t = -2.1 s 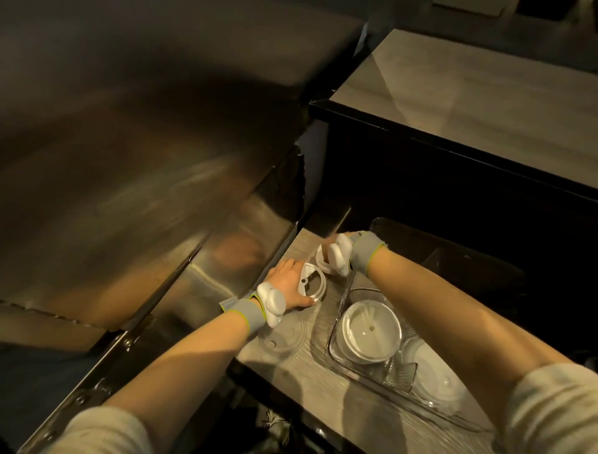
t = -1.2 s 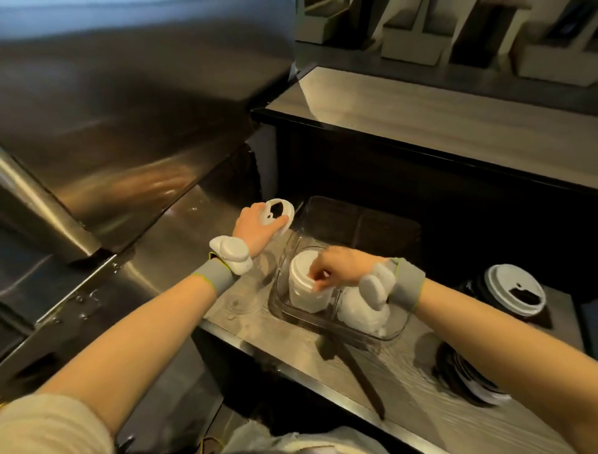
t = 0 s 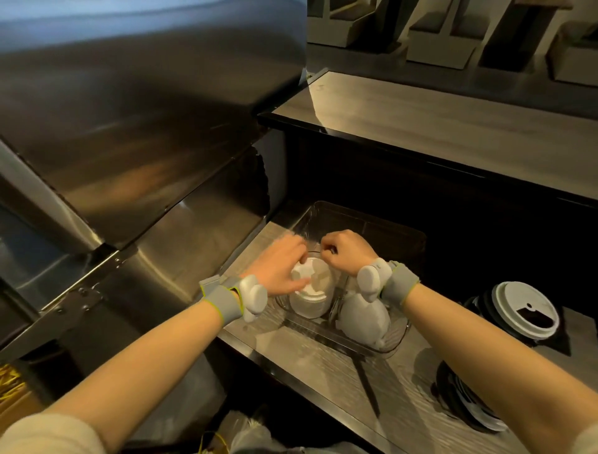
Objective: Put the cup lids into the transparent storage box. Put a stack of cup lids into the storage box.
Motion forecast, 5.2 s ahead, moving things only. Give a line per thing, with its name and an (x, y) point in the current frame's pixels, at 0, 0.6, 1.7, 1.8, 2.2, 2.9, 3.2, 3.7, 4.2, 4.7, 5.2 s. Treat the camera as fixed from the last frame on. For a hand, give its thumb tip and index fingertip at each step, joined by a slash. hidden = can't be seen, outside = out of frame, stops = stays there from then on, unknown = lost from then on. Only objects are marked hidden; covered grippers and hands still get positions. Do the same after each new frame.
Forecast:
translucent cup lid: hidden (246, 294) (354, 266) (363, 281) (363, 320) stops
stack of mixed cup lids: (520, 315) (520, 315) (520, 315) (520, 315) (520, 315) (520, 315) (520, 315) (518, 308) (520, 289) (436, 234) (350, 217)
white cup lid: hidden hidden hidden hidden hidden hidden hidden hidden hidden (443, 227) (364, 209)
left hand: (312, 277)/(301, 262) (238, 298)/(227, 295) (345, 242)/(348, 246) (359, 255)/(356, 254) (356, 288)/(355, 288) (459, 259)/(454, 262) (509, 285)/(480, 283) (518, 308)/(494, 307) (530, 277)/(509, 279) (424, 209)/(439, 225) (344, 194)/(358, 208)
right hand: (327, 250)/(327, 259) (271, 277)/(268, 267) (363, 249)/(376, 260) (377, 268)/(386, 278) (389, 278)/(385, 280) (530, 264)/(527, 264) (548, 289)/(554, 306) (520, 285)/(522, 305) (525, 263)/(521, 283) (450, 214)/(444, 221) (357, 205)/(374, 191)

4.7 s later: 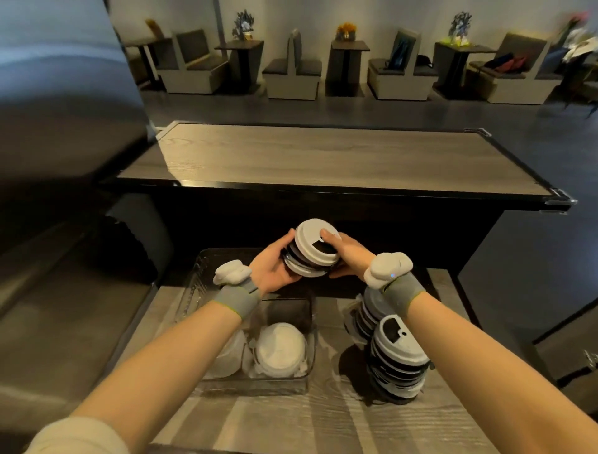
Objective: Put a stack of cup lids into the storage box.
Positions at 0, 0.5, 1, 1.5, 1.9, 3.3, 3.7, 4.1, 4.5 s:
stack of mixed cup lids: (311, 249) (231, 259) (177, 253) (185, 260) (198, 260) (186, 252) (207, 266) (229, 264) (232, 273)
white cup lid: (318, 240) (248, 245) (207, 308) (215, 332) stops
black cup lid: hidden hidden (187, 245) (197, 251) (211, 252) (235, 300) stops
translucent cup lid: hidden hidden hidden hidden hidden (201, 249) (237, 247) (278, 331) (281, 347)
black cup lid: hidden hidden hidden hidden hidden hidden (218, 261) (238, 257) (240, 266)
left hand: (296, 230)/(313, 240) (223, 237)/(241, 247) (171, 238)/(182, 243) (177, 245)/(190, 248) (193, 241)/(203, 237) (180, 232)/(198, 233) (208, 245)/(221, 246) (218, 246)/(224, 245) (222, 254)/(230, 253)
right hand: (318, 228)/(319, 234) (236, 245)/(252, 226) (197, 323)/(199, 282) (216, 349)/(209, 319) (197, 264)/(212, 232) (191, 249)/(204, 223) (218, 260)/(239, 227) (273, 355)/(265, 314) (261, 338)/(275, 317)

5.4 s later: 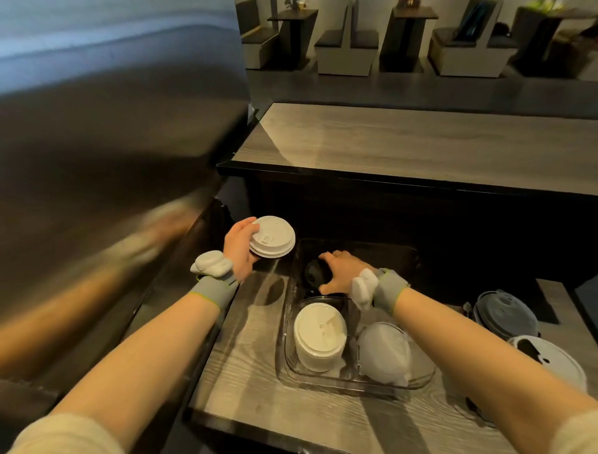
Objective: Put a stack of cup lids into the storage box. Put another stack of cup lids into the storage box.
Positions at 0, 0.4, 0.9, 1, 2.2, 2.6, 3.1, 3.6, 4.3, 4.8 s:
stack of mixed cup lids: (272, 238) (290, 243) hidden hidden hidden hidden hidden hidden hidden hidden
black cup lid: (318, 274) (324, 290) (324, 290) (324, 290) (324, 290) hidden hidden hidden hidden hidden
small white cup lid: (273, 235) (291, 240) (341, 254) (354, 253) (376, 301) stops
black cup lid: hidden hidden hidden hidden (324, 245) (322, 272) (325, 289) stops
stack of mixed cup lids: (503, 315) (503, 315) (503, 315) (503, 315) (503, 315) (503, 315) (503, 315) (503, 315) (510, 318) (519, 299)
left hand: (257, 227)/(258, 219) (279, 228)/(278, 220) (319, 239)/(318, 230) (332, 240)/(329, 229) (309, 234)/(306, 225) (280, 228)/(282, 222) (285, 233)/(292, 228) (402, 242)/(406, 242) (509, 314)/(487, 321) (513, 288)/(493, 297)
right hand: (319, 288)/(320, 254) (314, 246)/(315, 238) (333, 265)/(344, 230) (349, 260)/(357, 230) (322, 261)/(330, 226) (320, 286)/(328, 259) (321, 270)/(325, 261) (466, 268)/(469, 269) (520, 304)/(519, 334) (532, 280)/(523, 299)

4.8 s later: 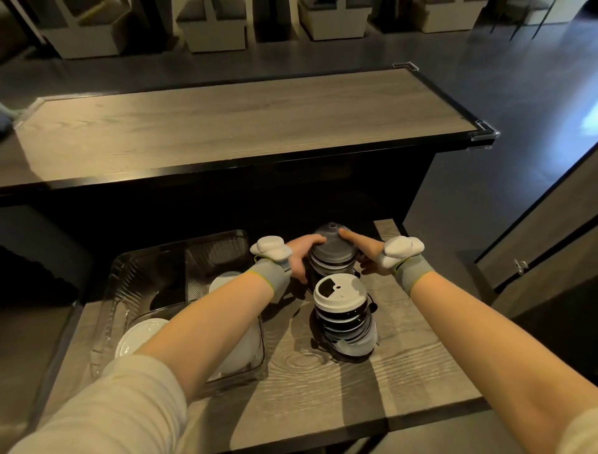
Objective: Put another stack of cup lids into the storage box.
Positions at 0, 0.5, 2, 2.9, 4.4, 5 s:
stack of mixed cup lids: (333, 251) (325, 250) (174, 267) (112, 260) (93, 282) (79, 283)
translucent cup lid: hidden hidden (193, 249) (198, 275) (226, 343) (226, 343)
black cup lid: hidden hidden hidden (105, 250) (87, 272) (77, 273)
left hand: (327, 243)/(322, 253) (322, 240)/(321, 251) (165, 237)/(191, 245) (109, 237)/(126, 239) (95, 249)/(111, 243) (90, 256)/(87, 255)
right hand: (336, 232)/(345, 248) (332, 235)/(329, 261) (179, 264)/(196, 226) (187, 282)/(194, 258) (105, 266)/(122, 240) (104, 263)/(120, 239)

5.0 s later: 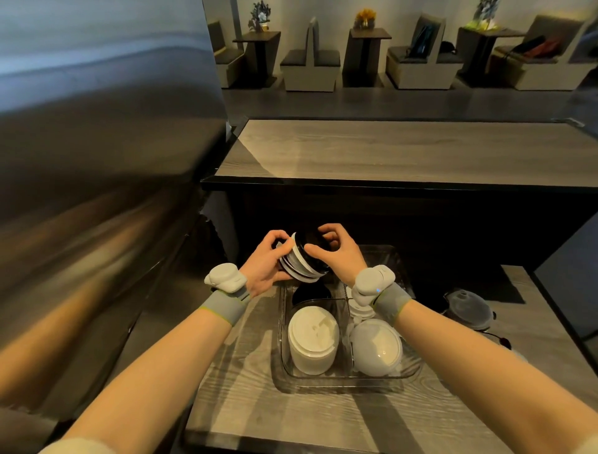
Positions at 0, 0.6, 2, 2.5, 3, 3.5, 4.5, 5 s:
stack of mixed cup lids: (303, 259) (300, 252) (321, 265) (322, 264) (328, 270) (335, 287) (315, 281) (267, 257)
black cup lid: (314, 250) (326, 249) (320, 297) hidden hidden hidden hidden hidden
small white cup lid: hidden (302, 245) (347, 250) (357, 294) (360, 302) stops
translucent cup lid: hidden hidden (322, 260) (322, 261) (330, 263) (362, 276) (378, 344) (378, 344)
black cup lid: hidden hidden hidden hidden hidden (341, 285) (326, 276) (310, 264)
left hand: (293, 241)/(294, 239) (286, 244)/(291, 246) (308, 253)/(312, 252) (306, 256)/(303, 249) (308, 251)/(318, 251) (321, 272)/(326, 274) (294, 261)/(296, 250) (250, 247)/(251, 236)
right hand: (305, 249)/(314, 232) (315, 226)/(314, 227) (343, 253)/(351, 229) (359, 283)/(363, 278) (328, 274)/(329, 243) (363, 288)/(354, 259) (316, 285)/(318, 251) (311, 277)/(313, 250)

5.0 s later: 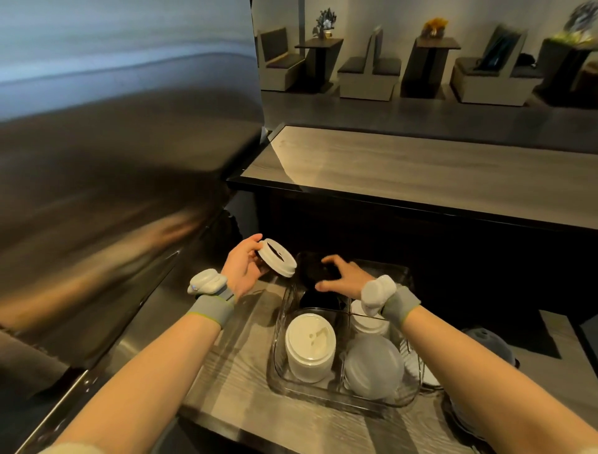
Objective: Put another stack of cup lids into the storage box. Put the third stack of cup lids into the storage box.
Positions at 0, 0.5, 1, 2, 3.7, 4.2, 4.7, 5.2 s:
black cup lid: (316, 271) (320, 299) hidden hidden hidden hidden hidden hidden
white cup lid: (278, 256) (285, 258) (311, 291) (309, 335) stops
black cup lid: hidden hidden (277, 268) (313, 270) (331, 303) stops
stack of mixed cup lids: hidden hidden hidden hidden (506, 421) (518, 434) (538, 423) (509, 356)
left hand: (262, 246)/(265, 235) (267, 246)/(275, 234) (272, 250)/(273, 240) (297, 250)/(298, 244) unknown
right hand: (316, 284)/(324, 259) (314, 273)/(315, 271) (305, 309)/(309, 266) (308, 282)/(319, 245) (501, 377)/(514, 401) (490, 387)/(494, 401) (513, 376)/(512, 379) (500, 315)/(493, 296)

